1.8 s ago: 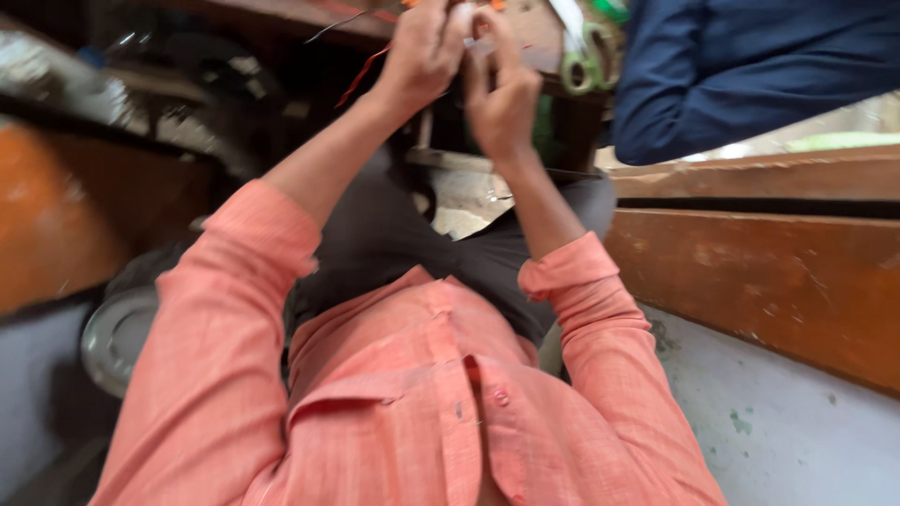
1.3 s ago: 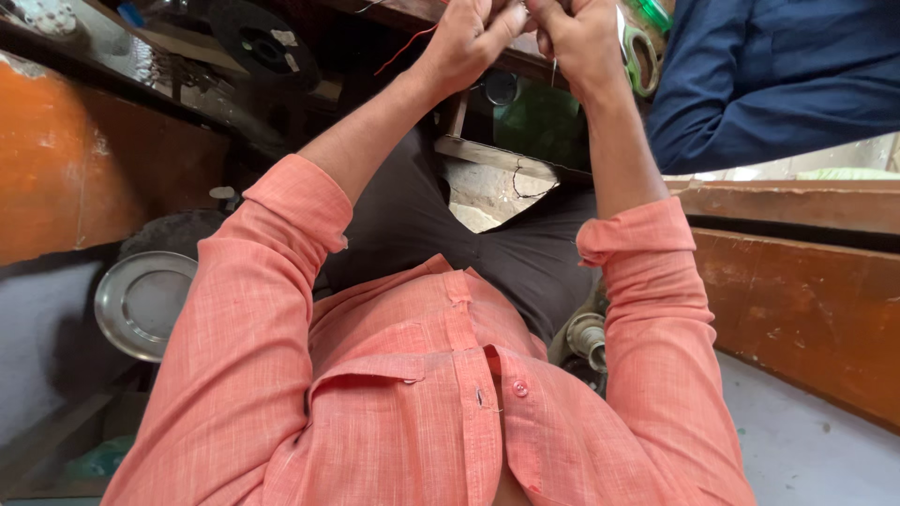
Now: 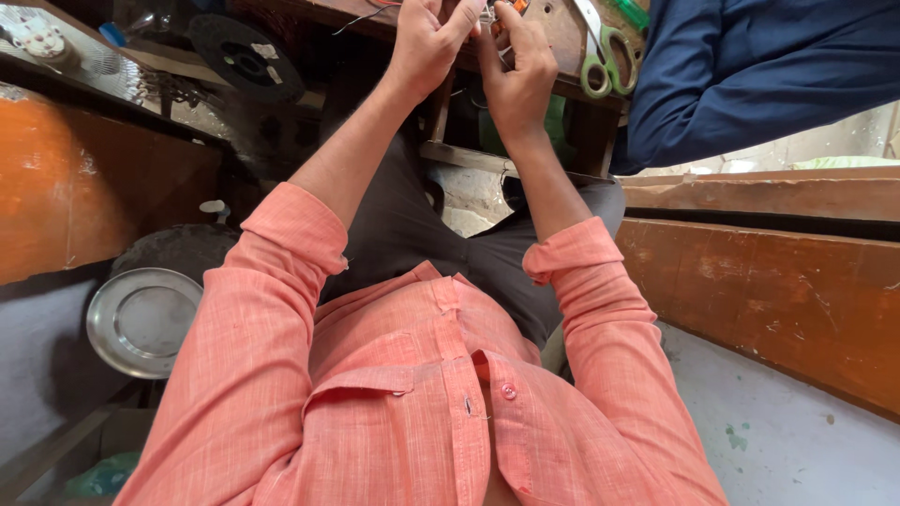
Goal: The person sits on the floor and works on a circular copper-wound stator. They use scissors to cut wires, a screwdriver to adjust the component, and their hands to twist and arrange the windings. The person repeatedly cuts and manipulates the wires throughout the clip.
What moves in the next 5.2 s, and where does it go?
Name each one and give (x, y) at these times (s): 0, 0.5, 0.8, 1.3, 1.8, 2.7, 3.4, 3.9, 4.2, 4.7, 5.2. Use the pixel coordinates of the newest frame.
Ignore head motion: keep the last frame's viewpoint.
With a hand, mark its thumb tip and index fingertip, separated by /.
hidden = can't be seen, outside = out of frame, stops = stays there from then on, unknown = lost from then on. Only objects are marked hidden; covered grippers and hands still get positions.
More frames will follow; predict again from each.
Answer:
copper-wound circular stator: (489, 6) outside outside outside outside outside outside outside outside outside outside
white binding string: (485, 20) (480, 39) (482, 29) (476, 35) (490, 19) outside (505, 11) (499, 15) (490, 17) (475, 21) (490, 32)
left hand: outside (470, 8)/(466, 4) (481, 29)/(483, 18) (469, 44)/(470, 23) (469, 67)/(479, 41) (485, 26)/(472, 27) (480, 28)/(487, 9) (485, 25)/(487, 14) (483, 27)/(485, 14) (463, 35)/(463, 3) (472, 60)/(478, 39)
right hand: (483, 23)/outside (491, 24)/(498, 0) (486, 22)/outside (486, 21)/(492, 7) (488, 23)/(496, 11) outside (512, 14)/outside (498, 17)/(504, 7) (499, 18)/(500, 5) stops

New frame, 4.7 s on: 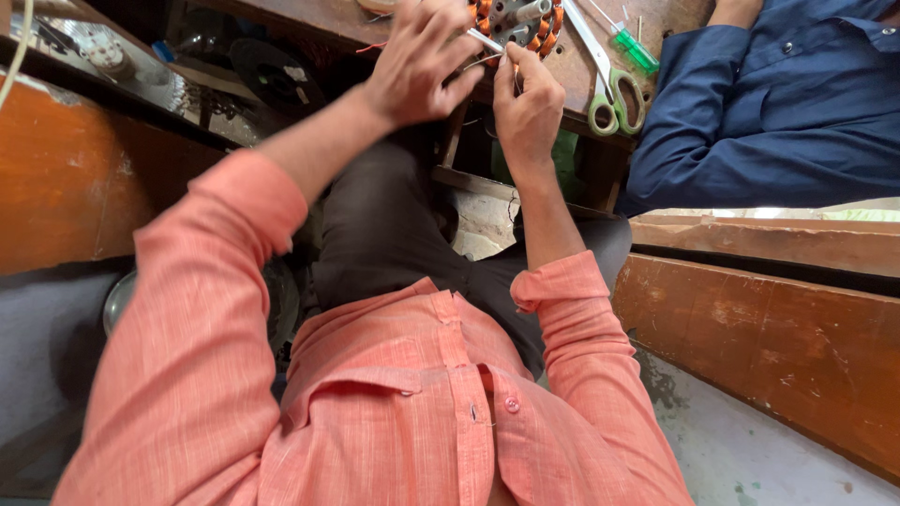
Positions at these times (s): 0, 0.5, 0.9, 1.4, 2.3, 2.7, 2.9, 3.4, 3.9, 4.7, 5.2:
copper-wound circular stator: (516, 15) (516, 25) (520, 44) (518, 13) (516, 32) (511, 21) (511, 21) (511, 21) (504, 17) (503, 33) (509, 21)
green-handled scissors: (606, 76) (606, 76) (606, 76) (606, 76) (606, 76) (606, 76) (606, 76) (606, 76) (606, 76) (530, 168) (494, 98)
white binding string: (487, 59) (499, 69) (510, 78) (534, 53) (496, 64) (485, 81) (493, 70) (493, 63) (475, 86) (479, 53) (480, 47)
left hand: (474, 71)/(474, 42) (483, 94)/(490, 75) (481, 94)/(483, 85) (518, 43)/(507, 46) (484, 55)/(479, 41) (480, 83)/(490, 87) (489, 86)/(495, 71) (465, 67)/(464, 65) (482, 30)/(476, 32) (468, 45)/(463, 45) (473, 58)/(471, 53)
right hand: (506, 56)/(511, 45) (505, 57)/(508, 43) (517, 88)/(519, 86) (558, 41)/(551, 51) (478, 106)/(494, 104) (464, 128)/(470, 123) (490, 92)/(484, 99) (499, 88)/(520, 89) (500, 123)/(502, 105) (543, 220)/(521, 163) (539, 127)/(477, 101)

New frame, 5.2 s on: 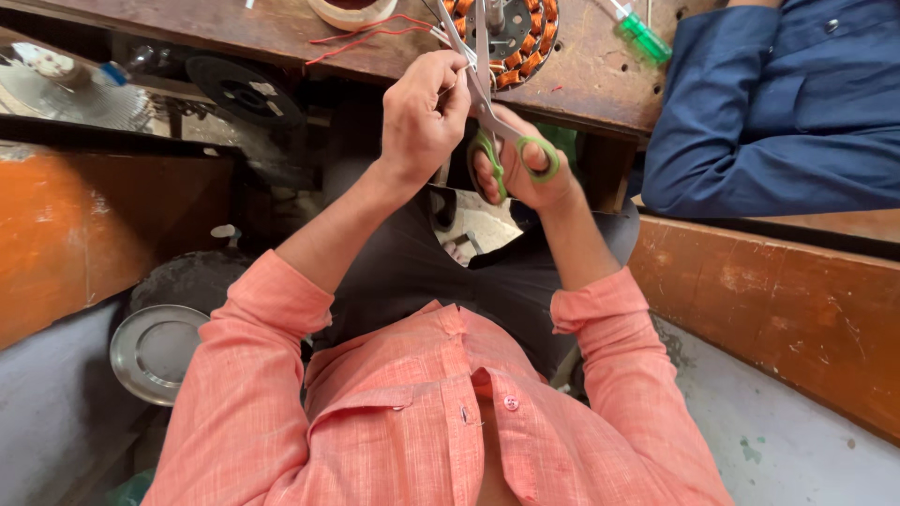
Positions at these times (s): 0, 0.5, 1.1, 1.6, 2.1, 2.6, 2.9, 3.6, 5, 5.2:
green-handled scissors: (489, 119) (479, 103) (586, 54) (592, 64) (600, 75) stops
white binding string: (470, 62) (461, 62) (484, 100) (494, 126) (454, 152) (486, 110) (481, 94) (479, 82) (472, 198) (493, 200)
left hand: (463, 74)/(459, 70) (451, 67)/(433, 74) (479, 105)/(458, 44) (485, 131)/(480, 129) (430, 157)/(435, 155) (460, 79)/(462, 17) (464, 84)/(460, 50) (454, 79)/(455, 60) (458, 175)/(469, 172) (465, 194)/(468, 168)
right hand: (542, 153)/(470, 114) (508, 151)/(458, 122) (572, 110)/(604, 52) (574, 53)/(580, 6) (484, 172)/(487, 171) (482, 122)/(493, 126) (472, 105)/(482, 114) (470, 81)/(483, 85) (477, 211)/(485, 207) (489, 215)/(497, 212)

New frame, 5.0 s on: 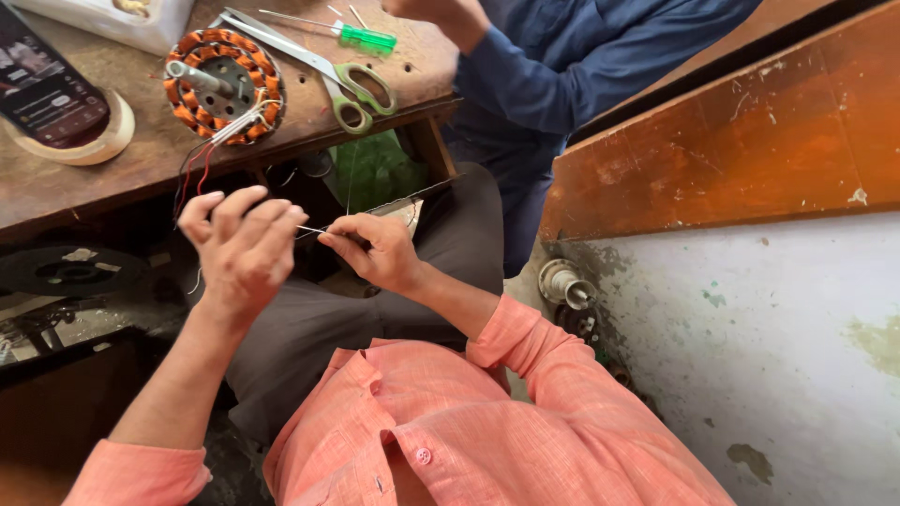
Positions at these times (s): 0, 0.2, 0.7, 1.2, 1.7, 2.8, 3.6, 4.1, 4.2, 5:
copper-wound circular stator: (224, 89) (224, 89) (224, 89) (252, 121) (251, 108) (252, 71) (216, 72) (212, 86) (215, 85) (229, 110)
white binding string: (314, 231) (338, 223) (359, 199) (284, 155) (266, 137) (269, 125) (258, 122) (251, 134) (262, 139) (294, 176)
left hand: (289, 219)/(292, 210) (313, 232)/(295, 209) (302, 188)/(300, 149) (239, 161)/(180, 111) (235, 136)/(219, 113) (238, 108)/(234, 93) (228, 112)/(228, 113) (203, 105)/(196, 94) (224, 101)/(218, 90) (278, 206)/(266, 201)
right hand: (326, 238)/(331, 231) (343, 237)/(349, 231) (365, 213)/(372, 211) (292, 169)/(303, 168) (262, 151)/(276, 152) (260, 136)/(266, 110) (260, 110)/(247, 107) (263, 94)/(255, 84) (278, 99)/(274, 87) (305, 209)/(298, 151)

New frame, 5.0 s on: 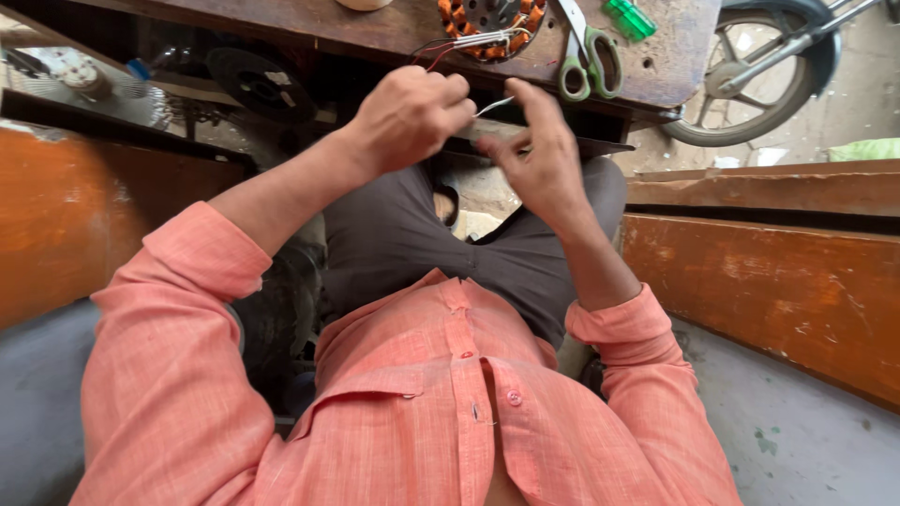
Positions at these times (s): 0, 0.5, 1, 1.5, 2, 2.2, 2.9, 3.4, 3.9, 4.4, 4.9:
copper-wound circular stator: (492, 17) (492, 17) (495, 30) (511, 13) (512, 10) (503, 14) (499, 4) (494, 0) (492, 7) (509, 2) (518, 25)
white binding string: (492, 107) (491, 83) (490, 63) (492, 50) (497, 69) (499, 76) (493, 53) (499, 40) (489, 47) (521, 32) (507, 53)
left hand: (462, 124)/(456, 114) (451, 61)/(440, 53) (458, 72)/(448, 40) (476, 26)/(472, 24) (488, 27)/(485, 16) (496, 51)/(496, 28) (470, 32)/(470, 31) (486, 36)/(487, 33) (476, 62)/(463, 69) outside/(496, 25) (498, 31)/(483, 45)
right hand: (484, 139)/(511, 87) (492, 101)/(498, 107) (486, 71)/(493, 79) (486, 52)/(498, 65) (485, 50)/(497, 53) (492, 95)/(517, 76) (504, 38)/(495, 32) (511, 40)/(515, 20) (524, 20)/(532, 25) outside/(526, 16) (510, 80)/(537, 68)

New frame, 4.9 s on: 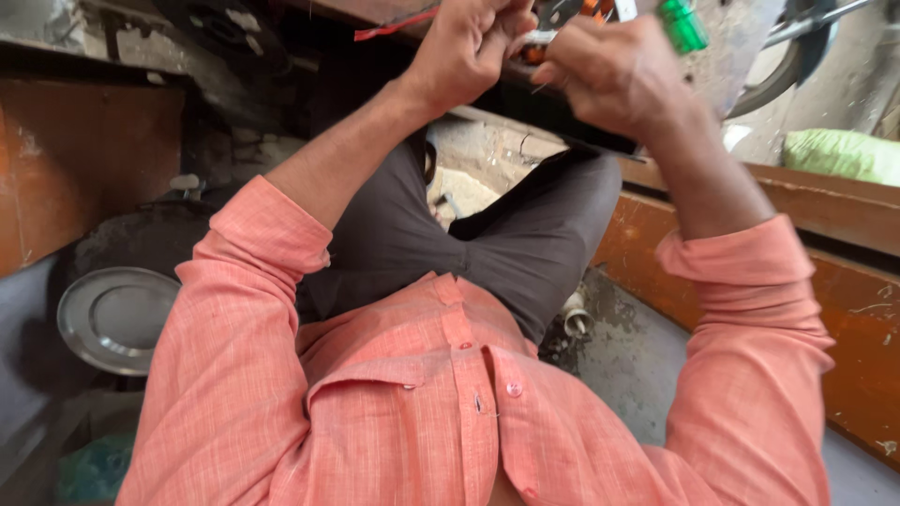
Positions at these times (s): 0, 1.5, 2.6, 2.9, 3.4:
copper-wound circular stator: (557, 17) outside outside outside outside
green-handled scissors: (626, 11) (626, 11) (622, 52) (613, 120) (518, 175)
white binding string: (534, 42) (511, 38) (502, 30) (522, 21) (510, 12)
left hand: (529, 13)/(510, 29) (491, 42)/(484, 47) (496, 61)/(496, 20) (498, 13)/(493, 9) (491, 2)/(472, 1)
right hand: (532, 72)/(564, 64) (530, 65)/(559, 72) (595, 104)/(648, 34) (579, 149)/(607, 91) (547, 218)/(482, 150)

